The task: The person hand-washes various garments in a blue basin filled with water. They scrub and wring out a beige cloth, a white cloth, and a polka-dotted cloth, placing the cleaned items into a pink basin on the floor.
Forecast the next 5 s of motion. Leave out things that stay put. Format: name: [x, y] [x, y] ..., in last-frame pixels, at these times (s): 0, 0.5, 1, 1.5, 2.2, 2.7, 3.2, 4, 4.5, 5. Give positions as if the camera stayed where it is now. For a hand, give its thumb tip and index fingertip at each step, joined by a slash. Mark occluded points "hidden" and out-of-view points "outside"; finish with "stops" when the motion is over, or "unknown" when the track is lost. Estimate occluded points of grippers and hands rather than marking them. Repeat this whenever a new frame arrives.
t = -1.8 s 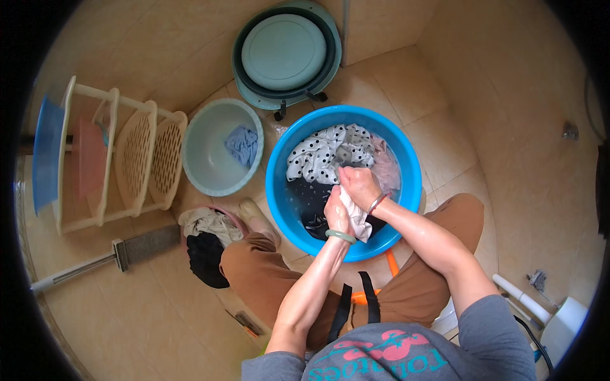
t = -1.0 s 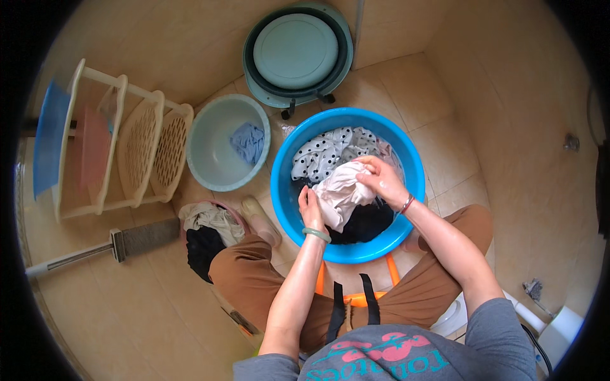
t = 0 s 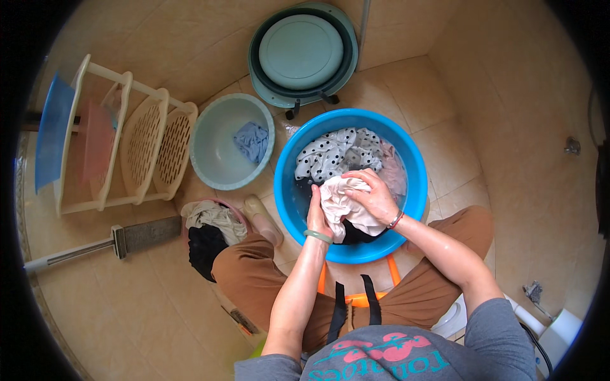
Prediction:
pale pinkish-white cloth: [341, 203] [356, 198] [331, 215] [312, 187] [330, 194] [326, 194] [327, 193] [329, 201] [331, 203] [331, 197]
left hand: [314, 185]/[334, 183] [327, 190]/[345, 188] [319, 195]/[331, 210] [317, 199]/[308, 192] [317, 187]/[324, 185] [316, 186]/[323, 194] [310, 192]/[309, 190] [317, 178]/[330, 188] [314, 187]/[322, 194] [322, 196]/[317, 193]
right hand: [347, 194]/[343, 179] [360, 184]/[361, 175] [322, 230]/[328, 229] [326, 197]/[324, 188] [321, 210]/[319, 208] [308, 206]/[317, 208] [333, 188]/[337, 182] [311, 227]/[314, 223] [328, 186]/[332, 190] [341, 195]/[346, 190]

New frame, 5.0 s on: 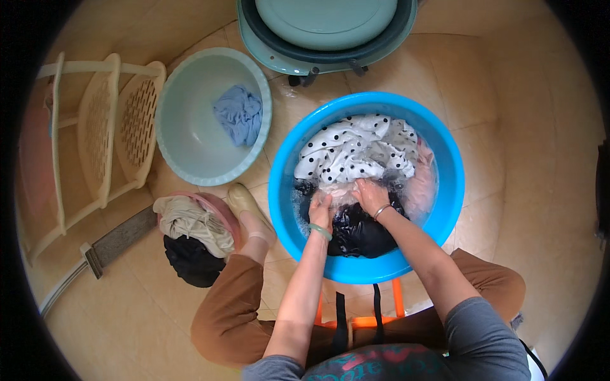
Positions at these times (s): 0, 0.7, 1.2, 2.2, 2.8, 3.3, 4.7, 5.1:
pale pinkish-white cloth: [340, 194] [346, 209] [349, 194] [341, 213] [346, 181] hidden [400, 264] [413, 278]
left hand: [329, 193]/[322, 184] [324, 182]/[336, 200] [323, 183]/[330, 182] [326, 186]/[335, 202] [325, 185]/[314, 174] [338, 195]/[332, 182] [420, 275]/[422, 248] [409, 267]/[432, 279]
right hand: [353, 193]/[359, 187] [314, 242]/[329, 243] [366, 171]/[371, 175] [316, 245]/[328, 242] [367, 176]/[376, 173] [360, 175]/[363, 174] [406, 240]/[390, 220] [424, 264]/[410, 237]

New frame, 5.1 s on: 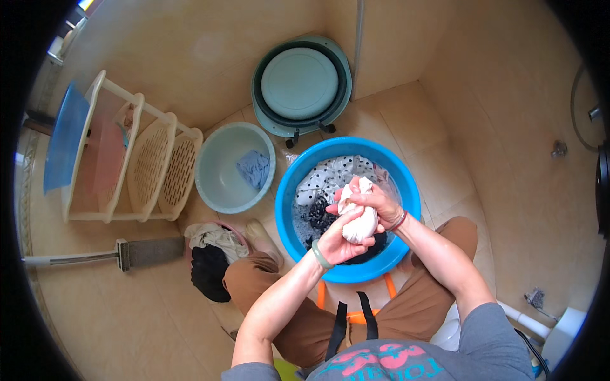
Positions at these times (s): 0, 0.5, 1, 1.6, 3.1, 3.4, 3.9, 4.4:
pale pinkish-white cloth: [358, 213] [360, 203] [356, 205] [352, 212] [338, 198] [338, 197] [357, 180] [338, 197]
left hand: [353, 206]/[376, 217] [379, 231]/[370, 230] [368, 226]/[364, 224] [365, 221]/[378, 228] [317, 191]/[317, 179] [307, 184]/[309, 175] [317, 193]/[335, 198] [325, 187]/[328, 179]
right hand: [354, 193]/[346, 186] [344, 186]/[331, 188] [342, 181]/[347, 201] [357, 191]/[332, 169] [366, 198]/[351, 173] [362, 192]/[358, 177] [378, 174]/[369, 160] [361, 188]/[348, 187]

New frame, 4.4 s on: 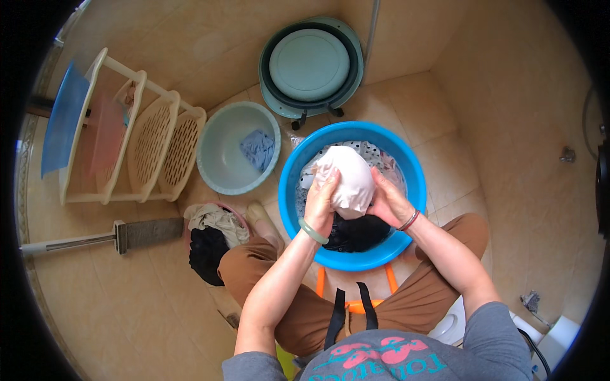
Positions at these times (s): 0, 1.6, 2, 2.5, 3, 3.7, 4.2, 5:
pale pinkish-white cloth: [347, 181] [189, 254] [199, 248] [196, 257] stops
white polka-dot garment: [315, 170] [315, 170] [315, 170] [315, 170] [315, 170] [346, 164] [331, 171] [335, 156]
left hand: [334, 170]/[337, 162] [207, 250]/[196, 250] [202, 248]/[190, 242] [299, 176]/[295, 166] [334, 184]/[331, 180] [333, 182]/[331, 171] [322, 212]/[312, 197] [320, 176]/[334, 178]
right hand: [371, 173]/[357, 171] [194, 262]/[195, 250] [255, 171]/[252, 169] [355, 216]/[356, 204] [349, 172]/[352, 151] [338, 226]/[334, 212] [349, 191]/[352, 173] [311, 213]/[312, 205]

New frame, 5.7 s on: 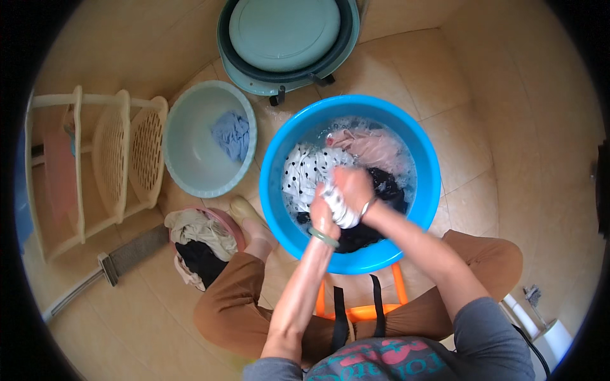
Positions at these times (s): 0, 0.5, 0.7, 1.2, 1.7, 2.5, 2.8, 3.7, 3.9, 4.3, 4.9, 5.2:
white polka-dot garment: [317, 179] [312, 236] [325, 287] [333, 333] [329, 267] [348, 307] [339, 341] [356, 299] [360, 280] [366, 278] [335, 293] [327, 302]
left hand: [323, 183]/[335, 184] [323, 188]/[332, 180] [324, 200]/[337, 187] [319, 229]/[328, 215] [350, 226]/[351, 224] [354, 191]/[364, 194] [314, 178]/[342, 166] [347, 202]/[355, 193] [351, 197]/[359, 191] [347, 196]/[358, 190] [348, 193]/[366, 179] [333, 183]/[349, 177]
right hand: [333, 178]/[337, 184] [345, 222]/[333, 196] [363, 199]/[364, 171] [380, 177]/[379, 184] [357, 304]/[360, 296] [402, 200]/[367, 189] [373, 240]/[371, 205] [335, 247]/[337, 246] [351, 186]/[359, 192] [353, 190]/[359, 190] [368, 181]/[363, 188] [365, 213]/[362, 188]

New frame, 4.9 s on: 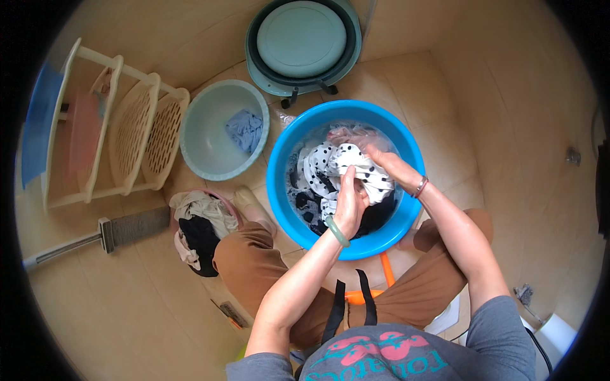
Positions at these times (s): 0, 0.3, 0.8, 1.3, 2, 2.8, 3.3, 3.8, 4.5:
white polka-dot garment: [341, 170] [333, 169] [332, 168] [330, 169] [337, 175] [342, 184] [332, 170] [335, 166] [342, 170]
left hand: [346, 166]/[361, 162] [334, 161]/[347, 161] [340, 172]/[350, 171] [334, 175]/[344, 180] [349, 180]/[358, 179] [408, 224]/[414, 217] [335, 171]/[345, 165] [337, 166]/[348, 164] [327, 172]/[335, 169]
right hand: [362, 159]/[358, 170] [359, 183]/[357, 162] [346, 174]/[351, 180] [338, 200]/[344, 201] [355, 166]/[360, 172] [357, 184]/[344, 172] [354, 189]/[344, 172] [345, 171]/[347, 172] [327, 200]/[335, 200]

